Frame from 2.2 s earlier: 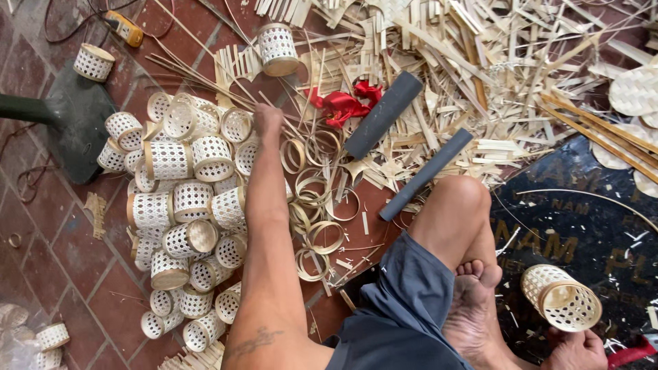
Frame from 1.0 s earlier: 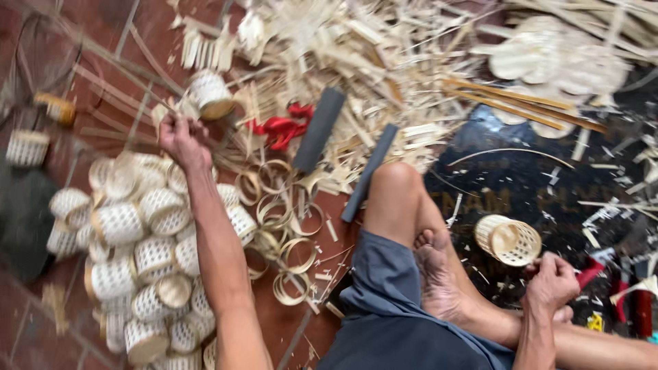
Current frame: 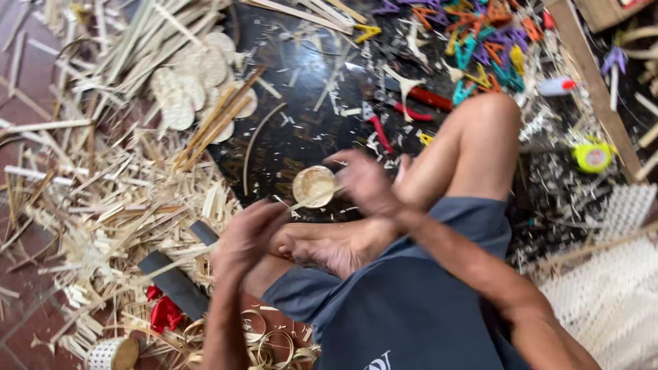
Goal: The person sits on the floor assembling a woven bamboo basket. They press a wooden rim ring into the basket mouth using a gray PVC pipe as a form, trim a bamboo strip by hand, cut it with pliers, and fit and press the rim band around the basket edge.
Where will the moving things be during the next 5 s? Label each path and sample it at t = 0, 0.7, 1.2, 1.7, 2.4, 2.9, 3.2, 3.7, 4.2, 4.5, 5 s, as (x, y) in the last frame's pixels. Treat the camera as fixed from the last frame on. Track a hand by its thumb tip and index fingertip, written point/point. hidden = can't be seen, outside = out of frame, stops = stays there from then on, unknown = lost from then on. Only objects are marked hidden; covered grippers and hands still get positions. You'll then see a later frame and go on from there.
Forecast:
long thin bamboo strip: (298, 206) (214, 222) (194, 216) (191, 242) (199, 239) (225, 232) (222, 243) (339, 289) (341, 278) (322, 269) (343, 265)
red-handled knife: (422, 95) (405, 103) (467, 114) (405, 242) (393, 261) (394, 259) (448, 275) (407, 274) (401, 274) (426, 284) (421, 269)
left hand: (284, 221)/(282, 210) (313, 218)/(313, 204) (299, 232)/(300, 216) (306, 273)/(306, 257) (314, 289)/(313, 269) (331, 289)/(329, 270) (301, 271)/(296, 245) (313, 284)/(301, 264) (311, 265)/(301, 251) (310, 270)/(293, 249) (288, 243)/(282, 242)
right hand: (342, 180)/(333, 160) (412, 86)/(414, 75) (474, 139)/(478, 145) (397, 280)/(355, 247) (386, 296)/(344, 264) (395, 290)/(358, 259) (437, 312)/(406, 296) (443, 307)/(426, 315) (413, 298)/(385, 288) (407, 294)/(370, 274) (397, 280)/(351, 256)

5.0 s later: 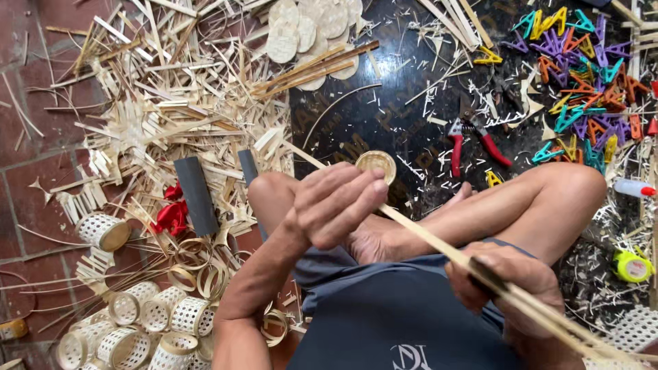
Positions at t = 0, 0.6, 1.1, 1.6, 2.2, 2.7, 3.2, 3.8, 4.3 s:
long thin bamboo strip: (432, 238) (491, 208) (357, 112) outside (357, 133) (416, 148) (432, 156) (454, 195) (430, 217)
red-handled knife: (485, 280) (421, 216) (397, 169) (444, 91) (456, 104) stops
wide gray PVC pipe: (195, 196) (195, 196) (195, 196) (195, 196) (195, 196) (197, 185) (191, 185) (351, 155) (416, 292)
thin bamboo sliver: hidden (503, 225) (391, 86) outside stops
left hand: (387, 196)/(393, 191) (373, 185)/(383, 172) (357, 135)/(361, 128) (345, 16)/(351, 26) (316, 158)/(309, 147) (220, 198)/(192, 197) (209, 183)/(187, 191) (345, 181)/(354, 149) (373, 285)/(401, 262)
right hand: (479, 275)/(432, 237) (451, 216)/(408, 189) (383, 138)/(368, 128) (429, 86)/(443, 62) (400, 98)/(396, 99) (453, 147)/(451, 154) (458, 155)/(456, 155) (502, 207)/(490, 203) (428, 154)/(423, 159)

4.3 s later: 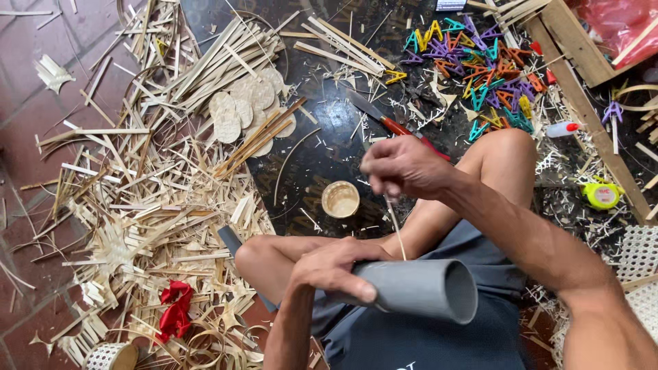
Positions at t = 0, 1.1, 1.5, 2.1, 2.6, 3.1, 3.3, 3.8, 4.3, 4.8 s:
long thin bamboo strip: (393, 216) (414, 186) (368, 201) (370, 193) (361, 214) (353, 167) (350, 176) (359, 221) (350, 249) (259, 220)
wide gray PVC pipe: (406, 288) (310, 202) (389, 233) (386, 245) (355, 200) (346, 167) (343, 182) (356, 221) (342, 244) (224, 243)
left hand: (368, 298)/(390, 268) (292, 215)/(348, 195) (386, 231)/(384, 217) (378, 248)/(380, 229) (340, 208)/(374, 195) (358, 190)/(333, 158) (347, 187)/(330, 158) (346, 209)/(391, 220) (338, 221)/(395, 225) (220, 263)/(199, 250)
right hand: (367, 164)/(366, 171) (524, 140)/(505, 146) (335, 169)/(339, 176) (347, 159)/(346, 170) (372, 134)/(357, 136) (390, 164)/(385, 159) (416, 169)/(411, 169) (378, 200)/(362, 155) (363, 231)/(320, 190) (301, 199)/(303, 192)

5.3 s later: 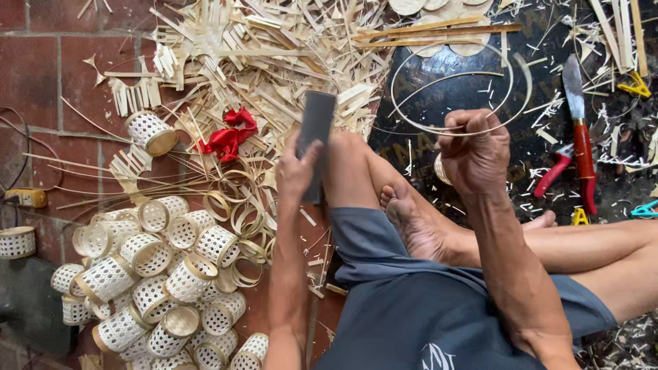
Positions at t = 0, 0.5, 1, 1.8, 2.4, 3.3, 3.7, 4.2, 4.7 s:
long thin bamboo strip: (463, 92) (480, 89) (492, 105) (491, 177) (524, 188) (556, 191) (605, 215) (538, 204) (535, 192)
wide gray PVC pipe: (314, 144) (279, 140) stops
narrow gray PVC pipe: (352, 131) (352, 131) (389, 152) (419, 189) (441, 206) (461, 211) (473, 220) (469, 251) (466, 237)
left hand: (320, 144)/(299, 130) (330, 130)/(314, 129) (395, 153)/(384, 116) (431, 165)/(423, 134) (450, 192)/(457, 158) (456, 208)/(471, 189) (460, 222)/(483, 209) (454, 227)/(494, 245) (463, 222)/(490, 233)
right hand: (482, 119)/(463, 121) (492, 139)/(483, 132) (523, 157)/(511, 149) (574, 172)/(591, 151) (561, 165)/(552, 167) (540, 213)/(528, 209) (552, 255)/(545, 242) (549, 259)/(531, 251) (541, 258)/(537, 246)

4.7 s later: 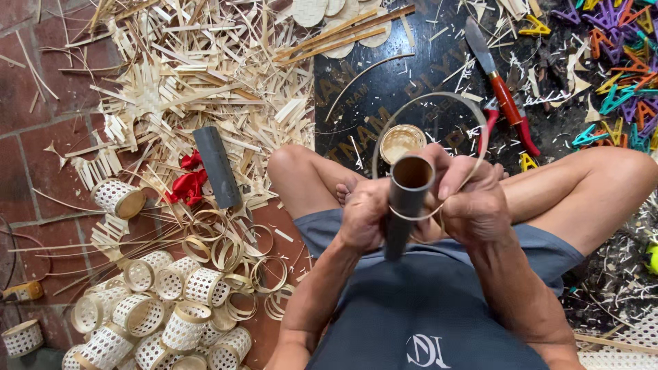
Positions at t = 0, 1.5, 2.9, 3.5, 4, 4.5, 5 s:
small woven bamboo basket: (403, 144) (403, 144) (379, 217) (374, 217) stops
long thin bamboo strip: (434, 149) (476, 155) (424, 244) (460, 255) (452, 247) stops
narrow gray PVC pipe: (404, 208) (279, 216) stops
left hand: (382, 194)/(421, 198) (402, 173)/(399, 171) (380, 232)/(367, 214) (388, 246)/(373, 232) (375, 237)/(368, 220) stops
right hand: (451, 206)/(448, 196) (447, 185)/(440, 168) (404, 206)/(392, 197) (411, 214)/(406, 208) (390, 210)/(385, 200) (393, 210)/(388, 200) (385, 212)/(381, 204)

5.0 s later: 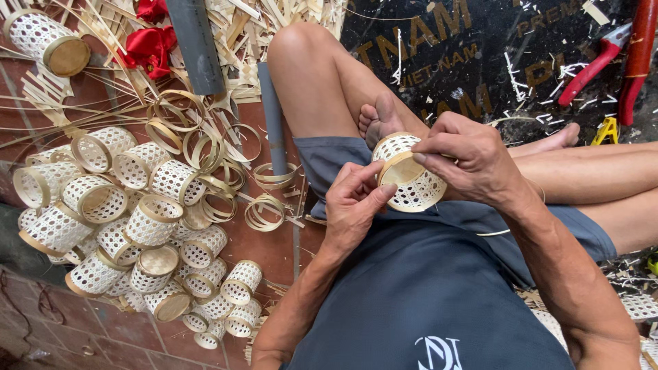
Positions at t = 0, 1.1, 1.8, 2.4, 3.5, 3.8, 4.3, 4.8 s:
small woven bamboo basket: (409, 173) (429, 176) (456, 31) (454, 36) (451, 72) (448, 70) (447, 87) (439, 168)
long thin bamboo strip: (493, 232) (512, 228) (580, 28) (587, 23) (548, 84) (559, 53) (473, 211) (511, 232)
left hand: (393, 188)/(388, 163) (398, 147)/(402, 142) (425, 38)/(425, 34) (429, 42)/(428, 41) (430, 54)/(430, 54) (427, 51)/(429, 44) (430, 68)/(430, 60) (416, 133)/(425, 118)
right hand: (419, 159)/(418, 148) (413, 141)/(415, 129) (432, 34)/(432, 31) (430, 24)/(436, 24) (502, 25)/(506, 27) outside (525, 76)/(515, 61) (480, 144)/(470, 125)

